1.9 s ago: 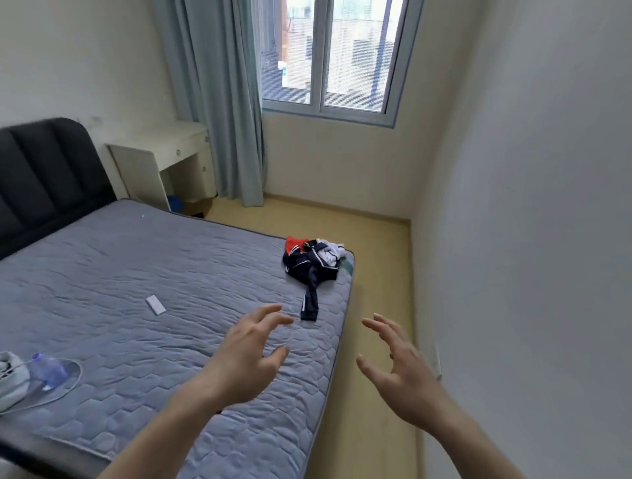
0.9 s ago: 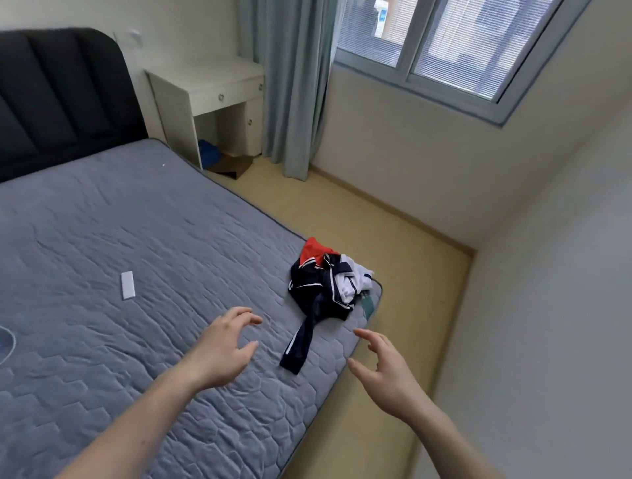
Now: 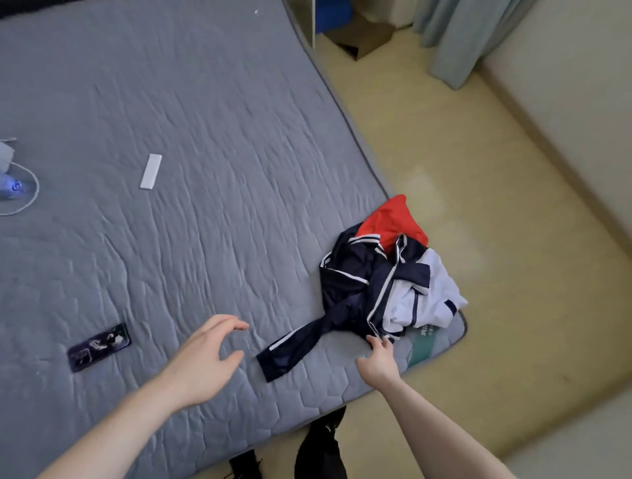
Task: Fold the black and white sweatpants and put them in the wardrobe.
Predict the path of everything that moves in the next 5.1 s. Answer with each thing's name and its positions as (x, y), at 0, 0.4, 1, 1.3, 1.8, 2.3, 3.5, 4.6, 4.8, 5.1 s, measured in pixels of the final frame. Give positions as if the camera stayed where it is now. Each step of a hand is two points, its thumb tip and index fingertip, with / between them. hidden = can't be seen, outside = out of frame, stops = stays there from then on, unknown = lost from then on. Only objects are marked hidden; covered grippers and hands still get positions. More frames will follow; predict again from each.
navy and white striped tracksuit garment: (405, 296) (401, 297) (332, 352) (247, 460) (14, 448) outside outside outside outside outside
left hand: (239, 354)/(249, 331) (262, 361)/(270, 345) (160, 454)/(175, 394) outside/(121, 403) (24, 450)/(6, 320) outside outside outside outside outside
right hand: (363, 361)/(368, 338) (364, 349)/(364, 341) (231, 401)/(196, 408) unknown

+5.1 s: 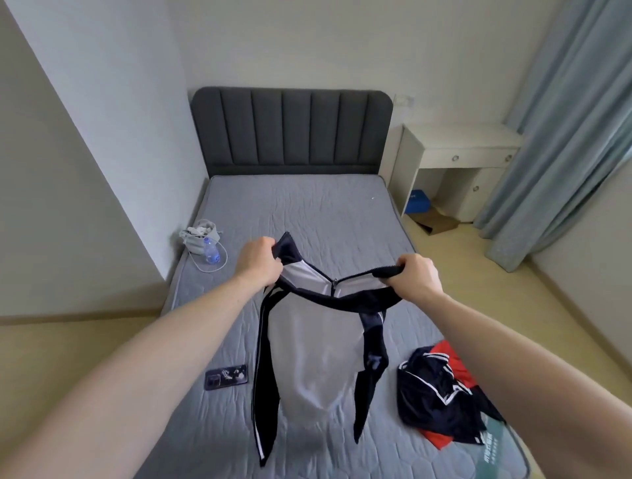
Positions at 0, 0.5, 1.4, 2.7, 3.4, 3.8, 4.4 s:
navy and white striped tracksuit garment: (316, 341) (337, 247) (318, 400) (318, 402) (321, 401) (316, 407) (319, 407)
left hand: (273, 262)/(274, 262) (279, 210)/(277, 216) outside (280, 388)/(275, 382) (284, 365)/(281, 364) (295, 403)/(275, 414) outside
right hand: (382, 279)/(399, 280) (398, 225)/(407, 226) outside (361, 375)/(375, 371) (376, 381)/(387, 381) (333, 448)/(333, 435) (352, 462)/(350, 448)

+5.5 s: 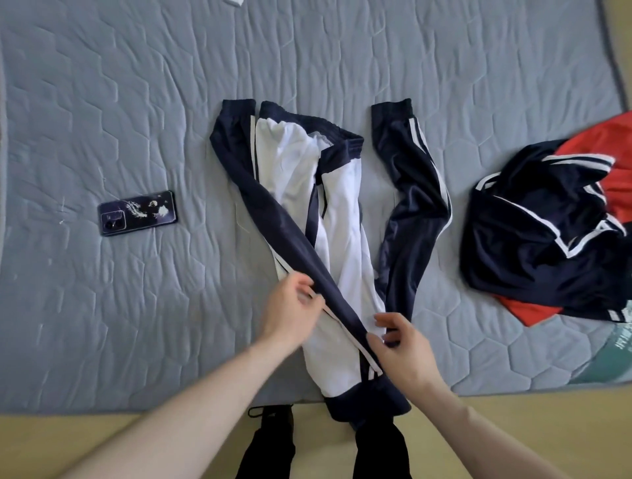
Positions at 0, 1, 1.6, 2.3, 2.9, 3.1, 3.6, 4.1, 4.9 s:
navy and white striped tracksuit garment: (331, 262) (336, 254) (344, 233) (351, 250) (355, 247) (354, 251) (350, 226) (337, 230) (340, 245)
left hand: (321, 296)/(314, 285) (292, 172)/(279, 185) (357, 79)/(349, 42) (305, 177)/(290, 158) (326, 153)/(320, 124) (353, 175)/(346, 190) (300, 156)/(303, 161) (287, 40)/(319, 73) (338, 190)/(320, 189)
right hand: (370, 335)/(374, 319) (365, 271)/(380, 250) (395, 205)/(394, 201) (415, 163)/(442, 157) (430, 161)/(454, 157) (413, 155)/(435, 153) (381, 132)/(375, 105) (337, 159)/(333, 158) (373, 253)/(377, 254)

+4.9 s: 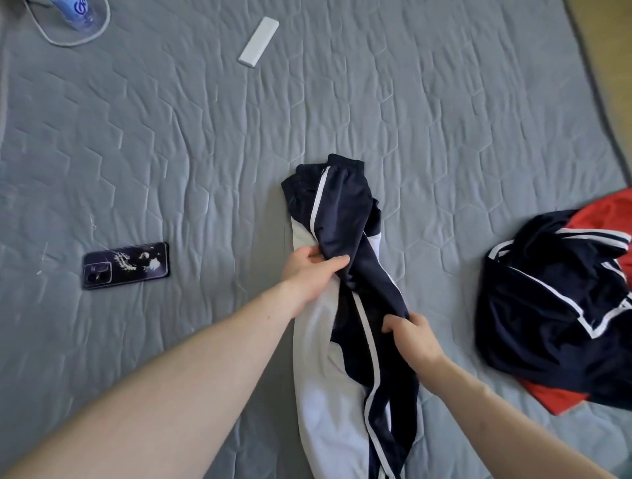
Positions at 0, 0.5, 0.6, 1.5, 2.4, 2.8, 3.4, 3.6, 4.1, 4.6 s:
navy and white striped tracksuit garment: (348, 316) (339, 326) (338, 331) (342, 373) (344, 296) (335, 283) (339, 360) (349, 372) (351, 381) (339, 380)
left hand: (348, 257)/(327, 252) (320, 282)/(302, 285) (314, 322)/(293, 324) outside (288, 246)/(297, 242) (303, 260)/(272, 250) (341, 404)/(322, 398) (326, 410)/(309, 429) (309, 326)/(302, 283) (291, 312)/(290, 319)
right hand: (385, 328)/(390, 330) (349, 335)/(359, 329) (362, 348)/(380, 335) outside (405, 285)/(388, 271) (357, 278)/(389, 257) (383, 376)/(383, 367) (388, 384)/(383, 362) (374, 381)/(380, 309) (370, 345)/(351, 333)

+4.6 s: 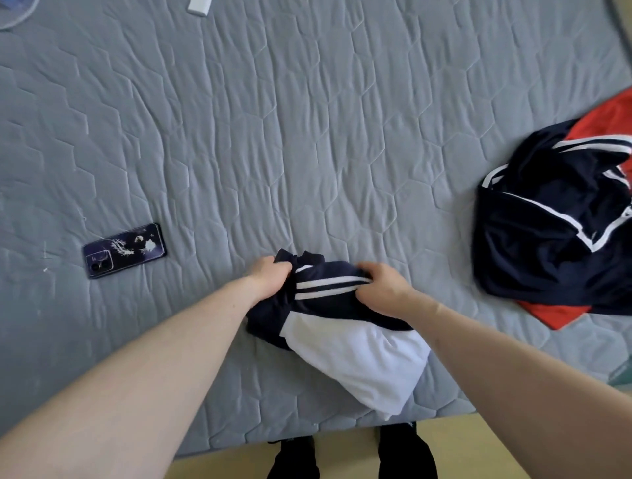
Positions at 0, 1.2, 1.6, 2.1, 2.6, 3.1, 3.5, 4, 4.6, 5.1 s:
navy and white striped tracksuit garment: (341, 326) (356, 324) (352, 320) (352, 331) (375, 379) hidden hidden hidden hidden hidden
left hand: (287, 270)/(287, 277) (305, 300)/(272, 269) (302, 282)/(293, 290) (312, 318)/(297, 301) (292, 365)/(293, 337) unknown
right hand: (366, 290)/(347, 281) (396, 318)/(427, 289) (404, 324)/(419, 307) (402, 330)/(413, 306) (471, 381)/(467, 353) unknown

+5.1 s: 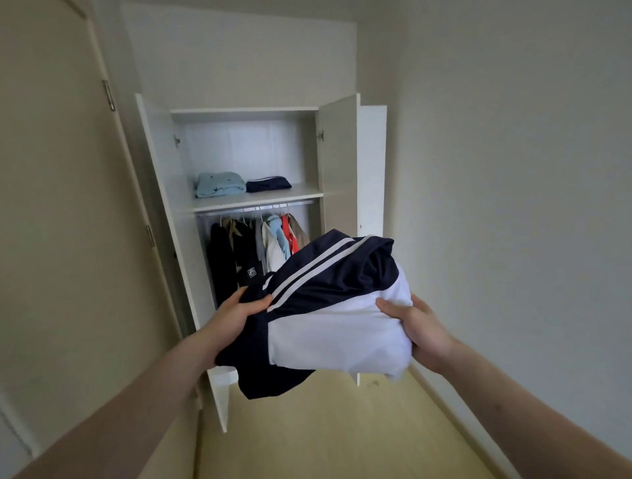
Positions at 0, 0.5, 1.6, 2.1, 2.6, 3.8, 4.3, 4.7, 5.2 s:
navy and white striped tracksuit garment: (321, 311) (295, 248) (283, 181) (274, 171) (283, 187) (304, 180) (305, 178) stops
left hand: (273, 298)/(271, 288) (263, 237)/(259, 232) (264, 175)/(263, 172) (260, 163)/(259, 163) (271, 176)/(268, 181) (266, 189)/(260, 185) stops
right hand: (377, 303)/(374, 289) (331, 242)/(332, 236) (301, 177)/(304, 178) (291, 168)/(291, 170) (298, 180)/(298, 184) (297, 185)/(301, 179) (297, 183)/(299, 177) (296, 183)/(295, 174) (295, 185)/(294, 181)

